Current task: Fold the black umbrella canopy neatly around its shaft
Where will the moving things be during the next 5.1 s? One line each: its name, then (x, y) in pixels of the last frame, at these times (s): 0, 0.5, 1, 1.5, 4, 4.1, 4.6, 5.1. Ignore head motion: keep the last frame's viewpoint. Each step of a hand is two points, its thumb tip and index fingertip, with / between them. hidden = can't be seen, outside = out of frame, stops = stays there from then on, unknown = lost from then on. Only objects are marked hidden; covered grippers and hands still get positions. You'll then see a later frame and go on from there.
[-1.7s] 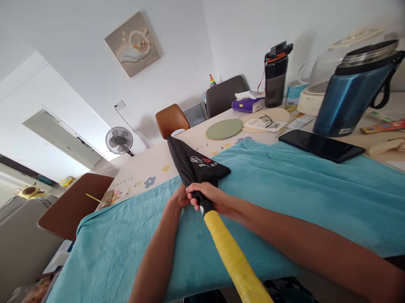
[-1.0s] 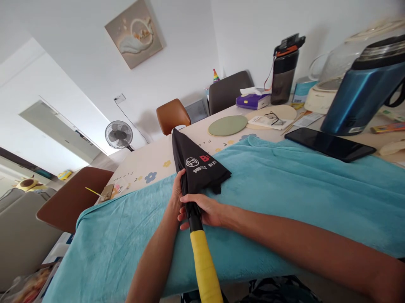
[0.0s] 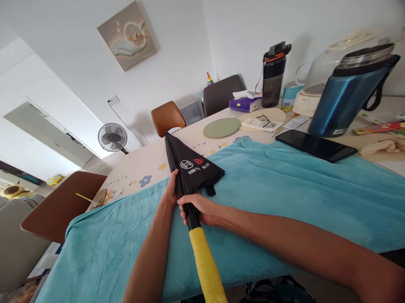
black umbrella with yellow handle: (187, 177) (192, 178) (185, 169) (190, 175) (190, 168) (190, 168) (185, 175) (180, 175)
left hand: (178, 170)/(187, 174) (183, 164)/(185, 161) (209, 167)/(214, 167) (159, 159)/(158, 155) (190, 184)/(190, 185) (190, 184)/(190, 185) (181, 170)/(186, 173) (174, 172)/(185, 177)
right hand: (180, 203)/(182, 204) (180, 206)/(182, 205) (183, 207)/(181, 204) (182, 203)/(184, 203) (187, 187)/(190, 189) (187, 188)/(190, 190) (177, 201)/(182, 204) (173, 196)/(173, 202)

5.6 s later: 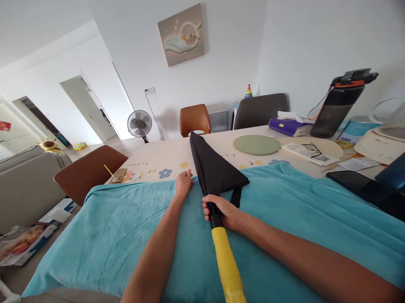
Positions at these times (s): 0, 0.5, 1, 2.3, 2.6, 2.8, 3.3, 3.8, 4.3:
black umbrella with yellow handle: (209, 175) (210, 166) (208, 161) (207, 175) (210, 169) (211, 168) (212, 170) (204, 166) (209, 174)
left hand: (191, 170)/(194, 176) (235, 173)/(243, 172) (236, 164)/(239, 162) (195, 179)/(201, 171) (207, 176)/(212, 172) unknown
right hand: (203, 199)/(206, 203) (204, 199)/(205, 201) (204, 199)/(205, 201) (206, 196)/(208, 202) (208, 187)/(207, 192) (208, 185)/(207, 189) (207, 189)/(210, 192) (203, 198)/(204, 200) (203, 197)/(205, 199)

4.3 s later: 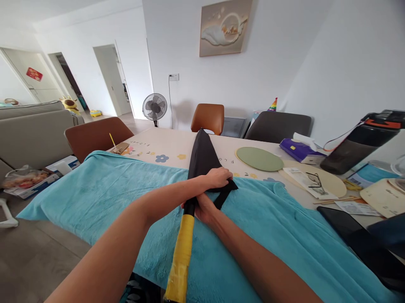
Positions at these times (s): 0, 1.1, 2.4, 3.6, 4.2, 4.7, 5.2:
black umbrella with yellow handle: (200, 168) (197, 170) (207, 167) (211, 176) (208, 170) (211, 176) (205, 171)
left hand: (226, 181)/(230, 181) (161, 166)/(165, 169) (196, 180)/(197, 182) (211, 162)/(211, 163) (233, 183)/(236, 187) (212, 154)/(216, 151) (170, 152)/(170, 151)
right hand: (186, 187)/(187, 189) (190, 183)/(190, 191) (196, 180)/(197, 182) (188, 188)/(189, 189) (196, 181)/(196, 184) (190, 184)/(192, 188) (195, 180)/(195, 187)

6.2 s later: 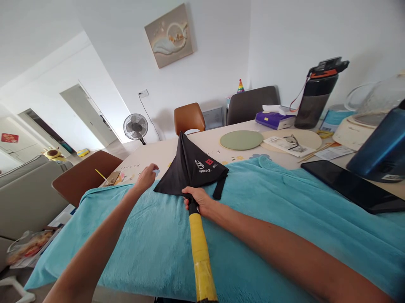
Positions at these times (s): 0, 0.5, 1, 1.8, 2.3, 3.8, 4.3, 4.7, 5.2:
black umbrella with yellow handle: (189, 173) (193, 166) (195, 165) (191, 165) (188, 163) (196, 163) (194, 166) (192, 171) (192, 170)
right hand: (183, 191)/(187, 192) (185, 177)/(185, 181) (185, 180)/(188, 182) (183, 194)/(184, 192) (182, 193)/(184, 192) (188, 173)/(188, 181) (185, 176)/(187, 182) (180, 188)/(180, 192) (184, 189)/(187, 190)

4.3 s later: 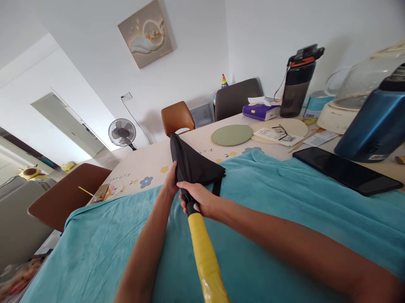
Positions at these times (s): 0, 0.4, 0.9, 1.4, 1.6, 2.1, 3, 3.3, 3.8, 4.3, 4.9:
black umbrella with yellow handle: (187, 170) (184, 176) (185, 175) (190, 176) (184, 167) (181, 166) (182, 177) (180, 177) (182, 176) stops
right hand: (177, 183)/(181, 190) (174, 198)/(175, 201) (178, 197)/(182, 198) (176, 198)/(180, 200) (177, 197)/(180, 198) (176, 198)/(180, 198) (178, 194)/(183, 197) stops

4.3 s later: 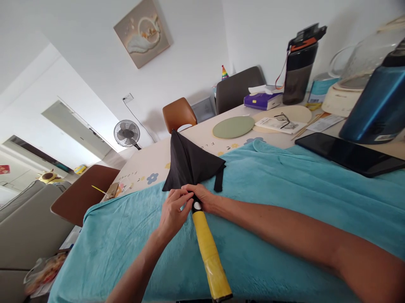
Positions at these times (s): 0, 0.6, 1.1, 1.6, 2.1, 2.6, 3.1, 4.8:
black umbrella with yellow handle: (187, 171) (186, 170) (189, 162) (192, 163) (188, 158) (186, 155) (190, 167) (192, 160)
right hand: (182, 189)/(184, 191) (183, 188)/(186, 190) (180, 176)/(182, 180) (184, 181)/(185, 182) (184, 187)/(187, 188) (184, 188)/(186, 188) (184, 183)/(187, 186) (185, 171)/(185, 178)

